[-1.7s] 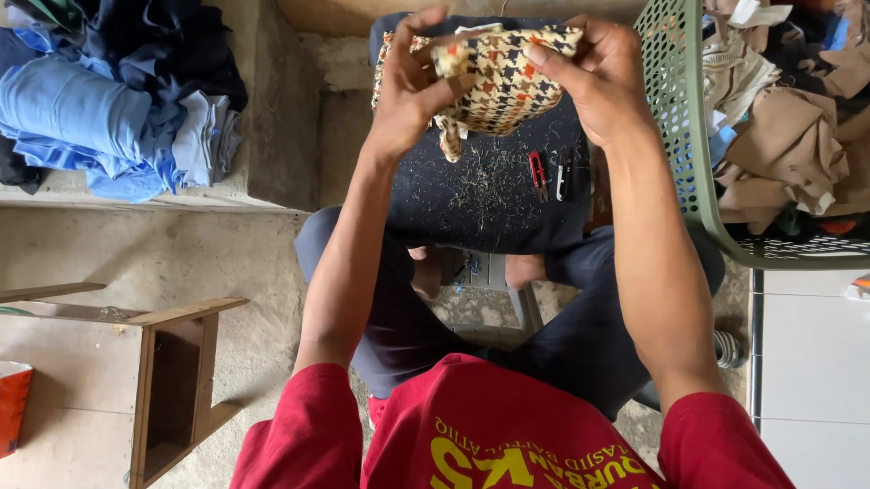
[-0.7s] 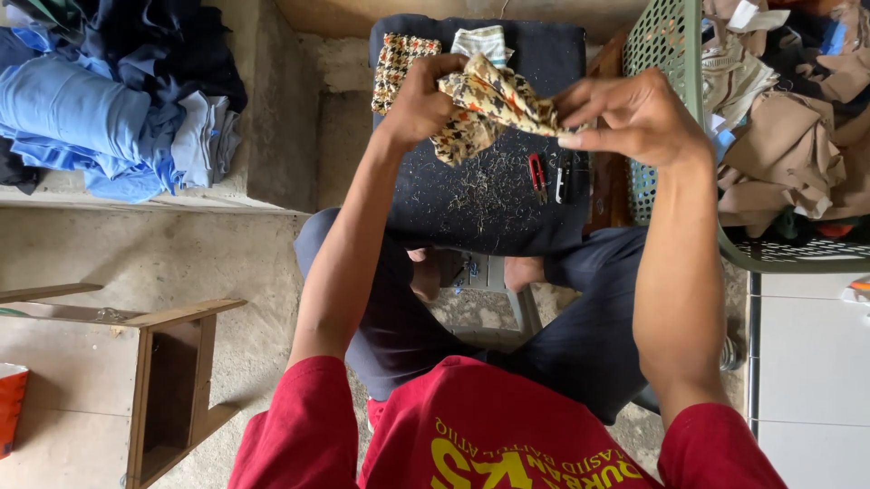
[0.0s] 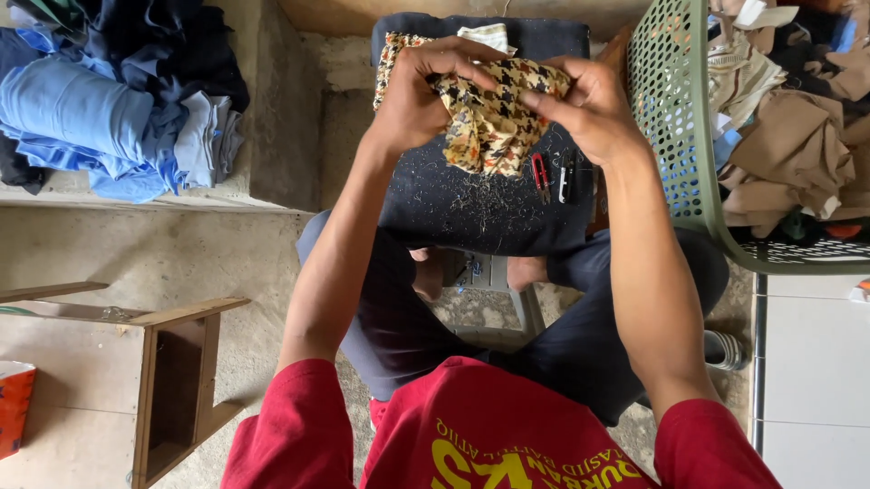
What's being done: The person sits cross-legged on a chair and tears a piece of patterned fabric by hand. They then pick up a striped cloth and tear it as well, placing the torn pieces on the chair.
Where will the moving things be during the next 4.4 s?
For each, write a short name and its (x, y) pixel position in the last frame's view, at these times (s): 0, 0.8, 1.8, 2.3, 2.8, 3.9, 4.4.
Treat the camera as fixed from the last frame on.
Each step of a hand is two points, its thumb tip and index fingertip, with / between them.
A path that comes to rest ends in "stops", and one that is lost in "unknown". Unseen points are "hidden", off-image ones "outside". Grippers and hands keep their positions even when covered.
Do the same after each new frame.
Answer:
houndstooth patterned fabric piece: (495, 111) (486, 153) (416, 70) (425, 71) (443, 65) (412, 74) (412, 74)
white striped cloth: (741, 75) (741, 75) (741, 75) (741, 75) (741, 75) (790, 37) (739, 35)
left hand: (458, 99)/(495, 86) (495, 120)/(485, 136) (407, 62)/(396, 43) (437, 81)/(421, 45) (467, 80)/(442, 44) (548, 100)/(524, 62) (633, 56)/outside
right hand: (527, 101)/(526, 79) (510, 127)/(503, 114) (516, 101)/(514, 109) (538, 102)/(534, 107) (668, 91)/(667, 85) (831, 17)/(826, 27) unknown

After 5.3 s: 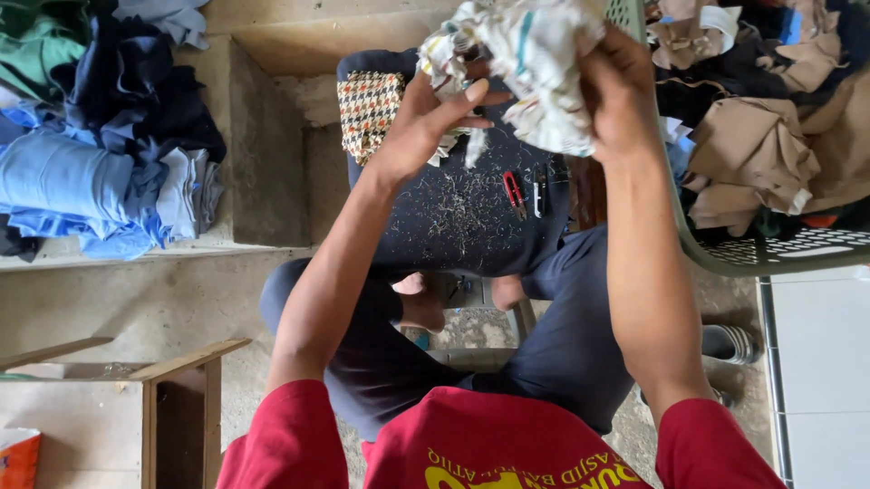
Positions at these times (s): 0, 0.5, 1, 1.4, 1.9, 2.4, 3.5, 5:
white striped cloth: (533, 68) (436, 115) (427, 124) (454, 151) (469, 164) (423, 155) (404, 178) (445, 158)
left hand: (487, 96)/(490, 65) (351, 81)/(375, 90) (323, 84)/(340, 82) (396, 135)/(364, 164) (476, 147)/(466, 145) (435, 138)/(445, 127) (383, 134)/(391, 120) (436, 128)/(434, 148)
right hand: (573, 50)/(560, 36) (491, 113)/(497, 123) (536, 85)/(529, 93) (537, 98)/(532, 102) (509, 129)/(505, 141) (505, 130)/(497, 141) (774, 96)/(745, 99) (485, 153)/(488, 168)

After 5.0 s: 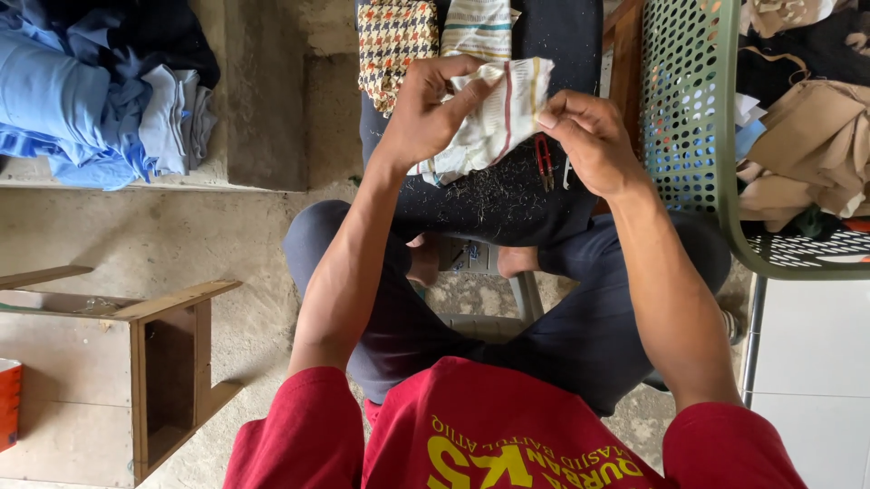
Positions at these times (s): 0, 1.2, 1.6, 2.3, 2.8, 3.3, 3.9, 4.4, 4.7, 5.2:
white striped cloth: (492, 120) (500, 127) (513, 117) (489, 93) (482, 92) (515, 144) (485, 91) (480, 92) (479, 85) (502, 147)
left hand: (491, 83)/(484, 107) (511, 84)/(498, 118) (529, 144)/(507, 139) unknown
right hand: (540, 119)/(540, 137) (541, 111)/(534, 119) (579, 84)/(569, 94) (529, 148)/(541, 163) (594, 146)/(617, 155) (564, 110)/(575, 128) (551, 134)/(544, 140) (507, 145)/(498, 117) (547, 124)/(554, 132) (557, 121)/(553, 131)

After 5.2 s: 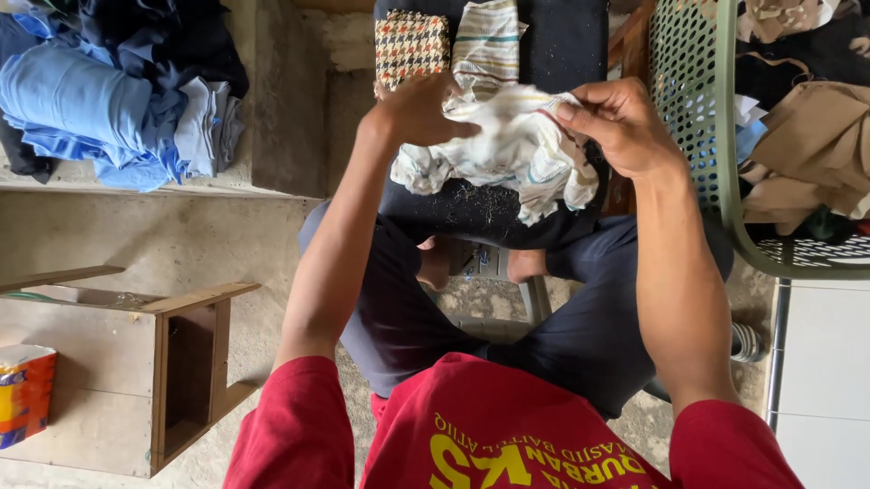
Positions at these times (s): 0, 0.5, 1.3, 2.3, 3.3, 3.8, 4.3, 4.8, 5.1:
white striped cloth: (506, 143) (518, 155) (499, 135) (488, 115) (521, 141) (510, 141) (502, 142) (513, 134) (518, 128)
left hand: (481, 130)/(465, 95) (521, 121)/(512, 120) (452, 61)/(448, 79) (408, 29)/(417, 45) (522, 133)/(533, 132) (525, 128)/(539, 126) (512, 121)/(525, 113) (512, 111)/(528, 105) (508, 103)/(518, 105)
right hand: (556, 116)/(553, 125) (555, 144)/(549, 132) (577, 151)/(590, 149) (606, 107)/(610, 106) (575, 88)/(575, 75) (527, 118)/(525, 109) (632, 86)/(633, 79) (553, 112)/(547, 125) (568, 107)/(580, 94)

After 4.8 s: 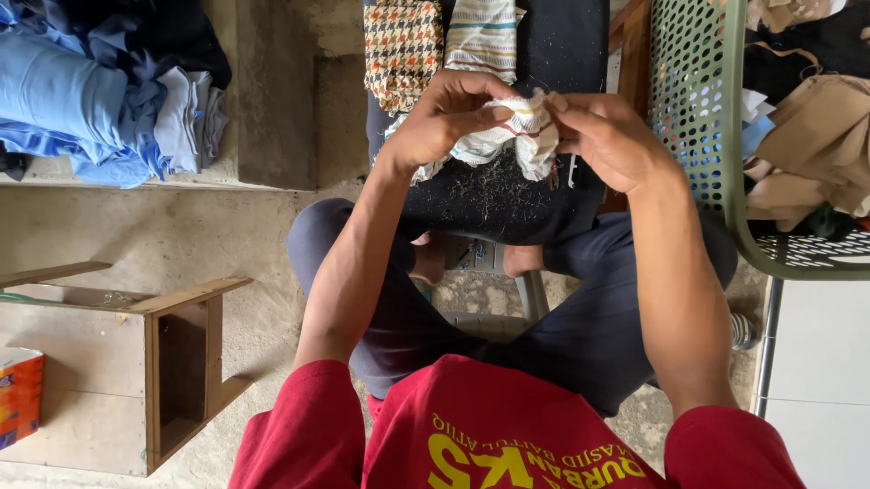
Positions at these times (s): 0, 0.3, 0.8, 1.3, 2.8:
left hand: (510, 112)/(526, 106) (505, 103)/(516, 105) (532, 110)/(507, 133) (533, 99)/(532, 107) (523, 96)/(535, 92)
right hand: (552, 111)/(545, 125) (568, 105)/(581, 92) (549, 107)/(561, 89) (550, 94)/(547, 90) (539, 112)/(536, 102)

